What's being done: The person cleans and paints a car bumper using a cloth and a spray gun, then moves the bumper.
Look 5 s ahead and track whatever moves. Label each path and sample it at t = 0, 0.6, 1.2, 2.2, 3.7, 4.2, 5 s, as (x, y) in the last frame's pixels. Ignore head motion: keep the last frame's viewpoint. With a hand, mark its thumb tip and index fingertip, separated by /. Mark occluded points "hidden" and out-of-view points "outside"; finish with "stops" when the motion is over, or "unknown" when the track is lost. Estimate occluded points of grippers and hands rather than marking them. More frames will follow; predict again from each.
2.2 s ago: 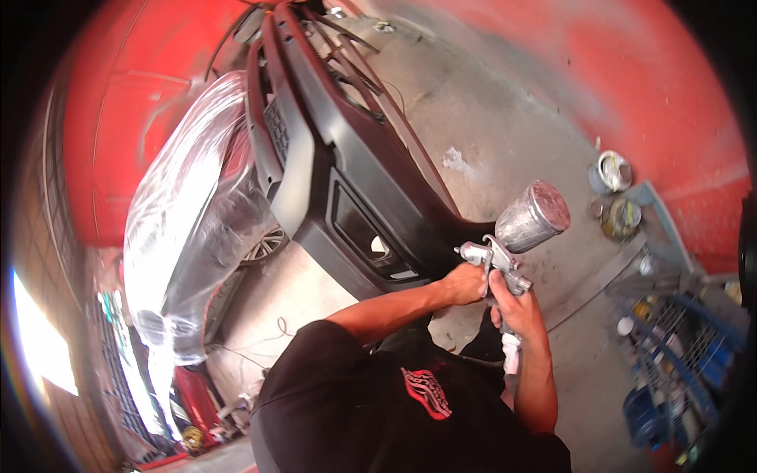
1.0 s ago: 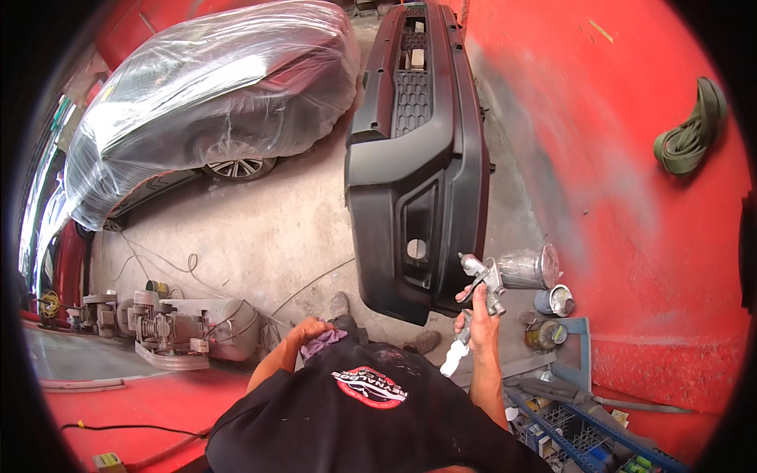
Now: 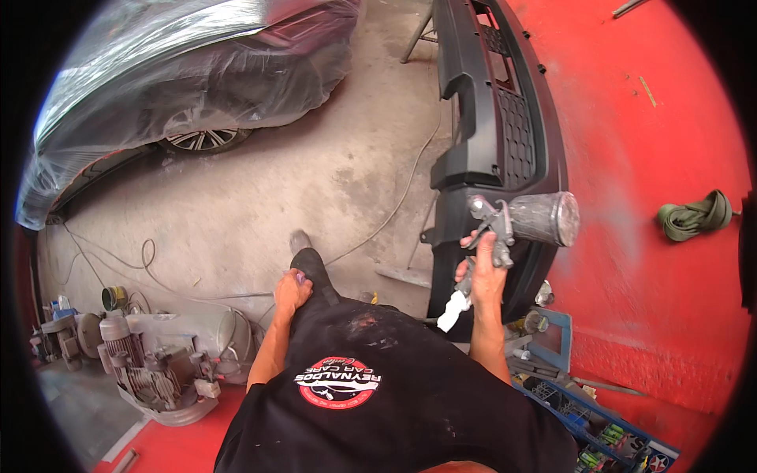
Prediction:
metal spray gun with paint cup: (506, 222) (584, 151) (604, 124) (543, 10) outside outside (551, 11)
purple cloth: (299, 279) (273, 132) outside outside outside outside outside
left hand: (306, 283)/(298, 276) (283, 128)/(286, 124) outside outside outside outside outside
right hand: (495, 232)/(475, 235) (595, 158)/(558, 152) (613, 119)/(567, 118) outside/(523, 15) outside outside outside/(535, 17)

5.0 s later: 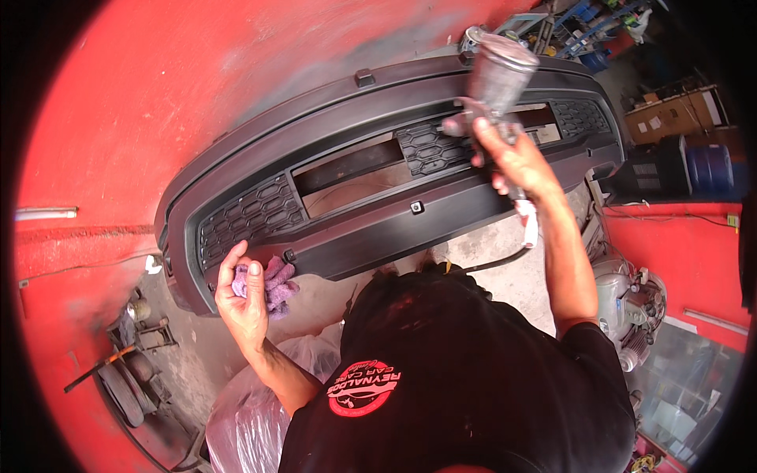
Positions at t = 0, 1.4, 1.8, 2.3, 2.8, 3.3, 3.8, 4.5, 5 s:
metal spray gun with paint cup: (488, 109) (466, 114) (497, 119) (573, 115) (514, 119) (469, 127) (481, 127) (547, 119) (513, 118)
purple cloth: (271, 286) (331, 296) (345, 307) stops
left hand: (253, 262)/(244, 244) (338, 272)/(320, 240) (372, 288)/(320, 238) (367, 287)/(324, 232) stops
right hand: (478, 121)/(466, 127) (450, 136)/(452, 159) (483, 139)/(484, 165) (558, 121)/(546, 124) (510, 138)/(515, 159) (467, 148)/(488, 177) (483, 150)/(495, 171) (539, 130)/(531, 147) (508, 133)/(506, 156)

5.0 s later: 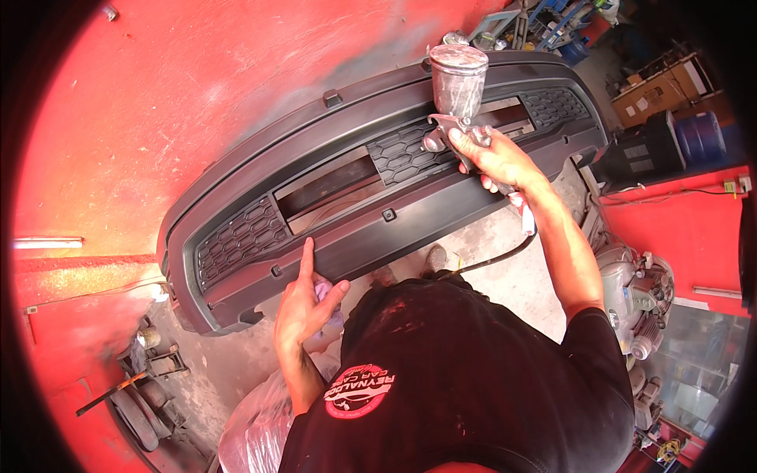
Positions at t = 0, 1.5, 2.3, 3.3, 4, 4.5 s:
metal spray gun with paint cup: (458, 119) (464, 102) (487, 101) (409, 118) (437, 120) (464, 118)
purple cloth: (326, 303) (328, 303) (380, 312) (397, 334) stops
left hand: (347, 287)/(308, 242) (346, 285)/(305, 241) (402, 294)/(368, 265) (383, 305)/(387, 316) stops
right hand: (451, 134)/(461, 155) (443, 119)/(450, 140) (475, 122)/(476, 132) (417, 150)/(420, 148) (442, 147)/(436, 146) (478, 143)/(470, 141)

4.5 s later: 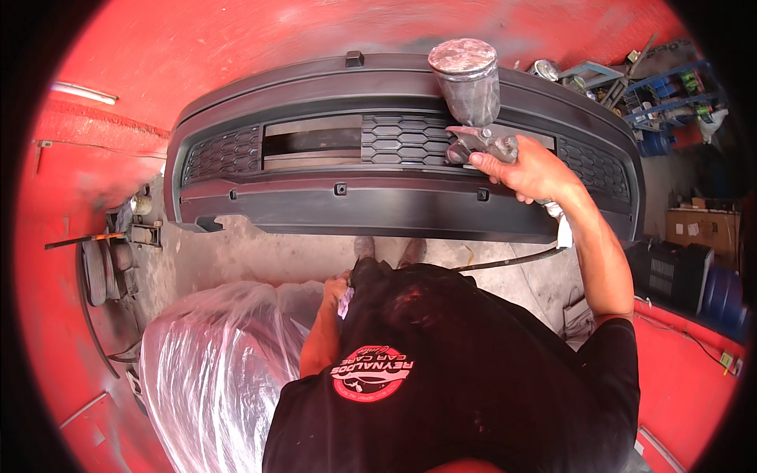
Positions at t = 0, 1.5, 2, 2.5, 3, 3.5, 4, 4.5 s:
metal spray gun with paint cup: (475, 128) (401, 125) (459, 130) (509, 128) (487, 125) (468, 121) (437, 125) (458, 120)
purple cloth: (345, 302) (348, 307) (347, 307) (342, 299) (343, 298) (338, 297) (334, 287) hidden
right hand: (473, 159)/(474, 155) (399, 162)/(430, 165) (454, 161)/(453, 156) (493, 156)/(512, 180) (473, 155)/(490, 176) (462, 158)/(457, 140) (430, 165)/(443, 174) (447, 160)/(446, 157)

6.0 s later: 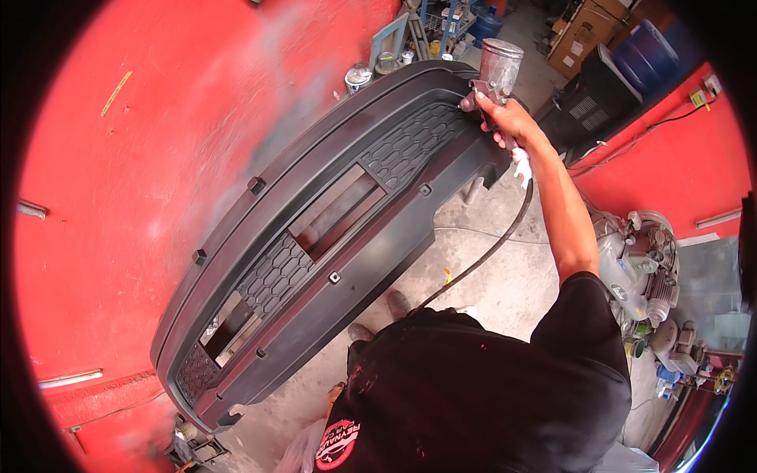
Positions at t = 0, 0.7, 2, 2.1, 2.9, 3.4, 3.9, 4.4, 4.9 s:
metal spray gun with paint cup: (492, 92) (434, 101) (411, 118) (423, 119) (546, 143) (542, 131) (587, 172) (586, 185) (587, 179)
purple cloth: hidden hidden (329, 418) (304, 428) (374, 196) (340, 188) (458, 104) (437, 142) (425, 161)
left hand: (341, 382)/(340, 382) (348, 385)/(347, 385) (330, 408)/(332, 401) (297, 433)/(294, 421) (342, 218)/(358, 199) (352, 171)/(350, 169) (470, 93)/(465, 80) (453, 136)/(464, 126) (438, 141)/(435, 140)
right hand: (476, 94)/(473, 110) (422, 109)/(434, 129) (409, 131)/(422, 151) (411, 138)/(425, 154) (534, 158)/(514, 155) (544, 157)/(524, 152) (589, 181)/(569, 197) (582, 192)/(564, 206) (583, 190)/(565, 200)

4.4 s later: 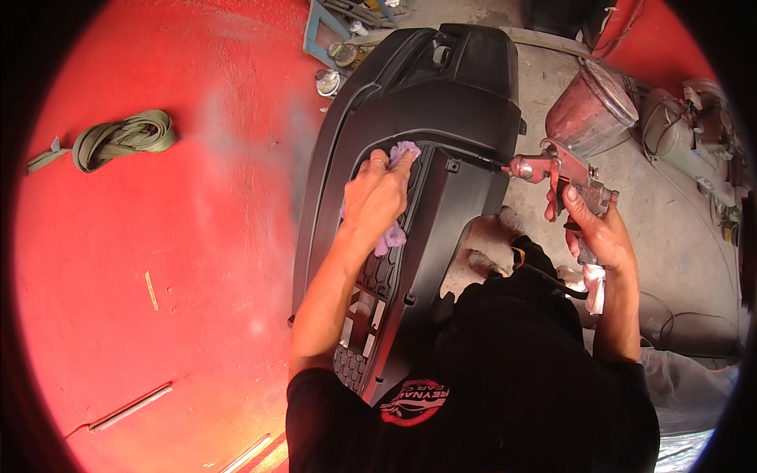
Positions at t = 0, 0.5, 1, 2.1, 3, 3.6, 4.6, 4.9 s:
metal spray gun with paint cup: (572, 158) (567, 157) (464, 123) (518, 129) (595, 151) (567, 152) (354, 233) (351, 250)
purple cloth: (390, 199) (392, 226) (378, 203) (373, 256) (390, 195) (375, 196) (358, 282) (351, 351)
left hand: (401, 179)/(406, 155) (390, 200)/(389, 191) (408, 174)/(414, 153) (410, 249)/(405, 224) (432, 176)/(435, 164) (415, 210)/(393, 186) (378, 296)/(362, 274) (348, 353)/(331, 348)
right hand: (566, 185)/(554, 199) (563, 190)/(550, 199) (455, 164)/(483, 175) (507, 167)/(521, 186) (584, 184)/(574, 200) (563, 183)/(550, 188) (371, 265)/(357, 243) (368, 275)/(390, 269)

